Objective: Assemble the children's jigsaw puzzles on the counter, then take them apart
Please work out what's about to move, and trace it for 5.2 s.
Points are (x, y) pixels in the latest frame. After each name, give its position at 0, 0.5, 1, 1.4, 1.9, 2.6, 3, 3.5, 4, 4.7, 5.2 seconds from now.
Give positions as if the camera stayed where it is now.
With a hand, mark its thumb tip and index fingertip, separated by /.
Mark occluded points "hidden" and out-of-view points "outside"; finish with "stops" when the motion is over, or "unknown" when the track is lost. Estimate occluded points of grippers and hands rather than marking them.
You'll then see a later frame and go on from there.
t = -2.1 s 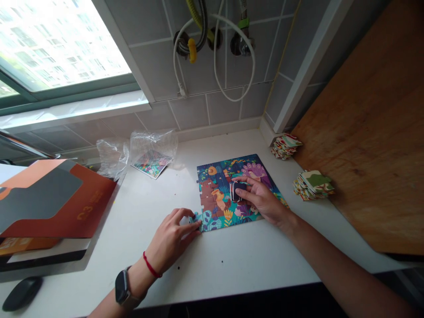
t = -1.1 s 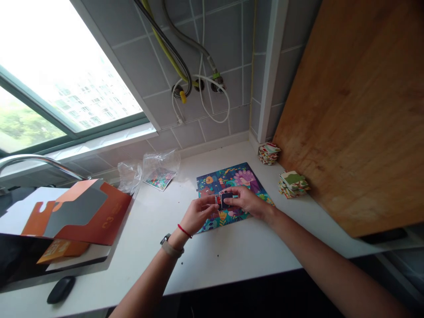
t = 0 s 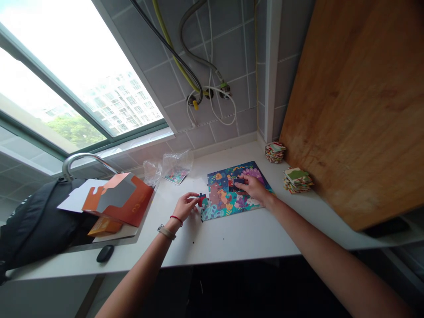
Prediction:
small stack of dark blue puzzle pieces: (234, 185) (235, 185) (234, 189) (236, 186) (238, 184) (236, 182) (235, 184) (235, 184) (235, 184) (223, 189) (216, 185)
dark puzzle piece with red figure: hidden hidden hidden (220, 191) (200, 190) (204, 193) stops
left hand: (203, 198)/(199, 197) (205, 200)/(203, 199) (218, 189)/(219, 188) (219, 190)/(218, 190) (200, 186)/(197, 189) (201, 190)/(202, 191) (200, 190)/(202, 191) (201, 190)/(202, 191) (203, 192)/(204, 193) (204, 192)/(207, 189) (199, 188)/(200, 188)
right hand: (232, 184)/(236, 178) (231, 185)/(236, 179) (229, 190)/(231, 185) (230, 188)/(232, 184) (232, 185)/(233, 179) (232, 182)/(235, 177) (232, 183)/(235, 178) (232, 184)/(235, 178) (232, 184)/(236, 178) (220, 190)/(222, 186) (212, 186)/(215, 179)

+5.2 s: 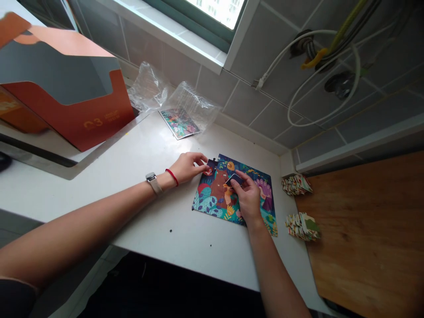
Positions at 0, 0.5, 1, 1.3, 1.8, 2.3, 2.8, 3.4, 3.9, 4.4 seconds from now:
small stack of dark blue puzzle pieces: (233, 179) (230, 183) (230, 184) (230, 184) (230, 184) (229, 184) (229, 184) (230, 185) (229, 184) (226, 168)
left hand: (209, 167)/(209, 166) (207, 162)/(210, 155) (209, 167)/(208, 157) (207, 167)/(207, 160) (213, 184)/(216, 168) (209, 188)/(216, 169) (208, 185)/(217, 170) (209, 178)/(213, 171) (211, 182)/(214, 173) (212, 180)/(215, 181)
right hand: (231, 178)/(234, 170) (227, 183)/(228, 175) (226, 183)/(226, 176) (226, 183)/(226, 176) (227, 183)/(227, 176) (227, 183)/(227, 176) (227, 183)/(226, 176) (228, 183)/(227, 177) (229, 182)/(228, 176) (230, 164)/(229, 163)

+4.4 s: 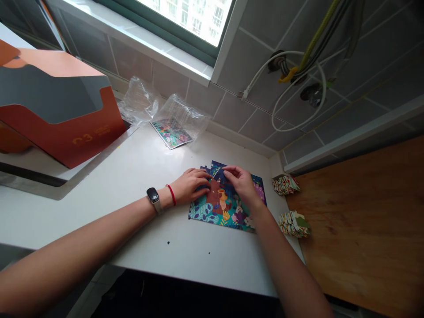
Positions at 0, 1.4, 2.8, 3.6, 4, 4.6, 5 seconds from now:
blue forest animal jigsaw puzzle: (229, 196) (229, 196) (227, 194) (234, 190) (237, 178) (241, 165) (242, 165)
small stack of dark blue puzzle pieces: (219, 175) (209, 163) hidden hidden hidden hidden hidden
left hand: (207, 188)/(210, 189) (193, 171)/(202, 157) (203, 175)/(206, 167) (202, 209)/(206, 203) (212, 190)/(215, 185) (218, 173)/(221, 170) (218, 173)/(221, 172)
right hand: (223, 172)/(222, 170) (211, 164)/(208, 159) (254, 231)/(250, 217) (260, 245)/(262, 229) (252, 216)/(262, 207) (252, 196)/(264, 191) (253, 194)/(264, 189)

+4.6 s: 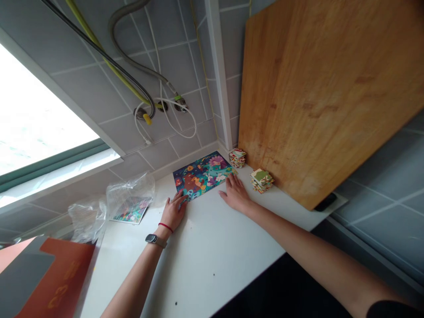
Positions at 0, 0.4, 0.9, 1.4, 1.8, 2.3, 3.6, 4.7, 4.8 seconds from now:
left hand: (185, 202)/(188, 197) (186, 202)/(190, 198) (187, 201)/(191, 197) (187, 200)/(191, 197) (204, 207)/(208, 205) (216, 184)/(219, 181) unknown
right hand: (221, 191)/(227, 177) (220, 189)/(226, 176) (222, 189)/(228, 176) (222, 188)/(229, 175) (223, 189)/(227, 176) (226, 180)/(223, 171) (281, 187)/(271, 187) (271, 186)/(270, 189) (269, 187)/(269, 189)

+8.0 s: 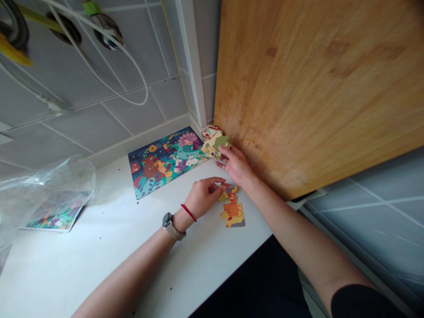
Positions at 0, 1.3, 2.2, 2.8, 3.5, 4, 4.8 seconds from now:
stack of green and yellow puzzle pieces: (216, 146) (219, 142) (214, 148) (216, 145) (216, 146) (215, 147) (204, 156)
left hand: (225, 188)/(226, 185) (239, 191)/(241, 188) (244, 226)/(243, 213) (231, 203)/(232, 195) (235, 216)/(238, 206) (237, 221)/(235, 210) (195, 167)/(193, 158)
right hand: (219, 147)/(222, 147) (223, 145)/(225, 144) (216, 150)/(218, 148) (219, 148)/(221, 147) (218, 149)/(220, 147) (217, 149)/(220, 148) (211, 157)/(208, 153)

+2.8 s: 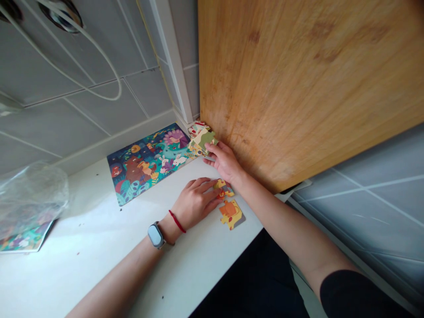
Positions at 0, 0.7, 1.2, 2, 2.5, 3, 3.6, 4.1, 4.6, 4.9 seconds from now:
stack of green and yellow puzzle pieces: (203, 142) (202, 143) (202, 144) (191, 154) (189, 153) (202, 143) stops
olive green puzzle piece: hidden hidden hidden hidden (169, 168) (196, 181) (209, 176) stops
left hand: (222, 201)/(223, 193) (226, 214)/(228, 204) (229, 219)/(227, 207) (180, 166)/(179, 157) (172, 167)/(165, 168) (198, 179)/(189, 186) (207, 170)/(207, 174) (204, 171)/(205, 173) (212, 184)/(217, 183) (212, 185)/(216, 183)
right hand: (206, 144)/(208, 144) (204, 146)/(207, 144) (204, 146)/(207, 144) (198, 155)/(195, 150) (197, 155)/(197, 150) (207, 144)/(209, 141) stops

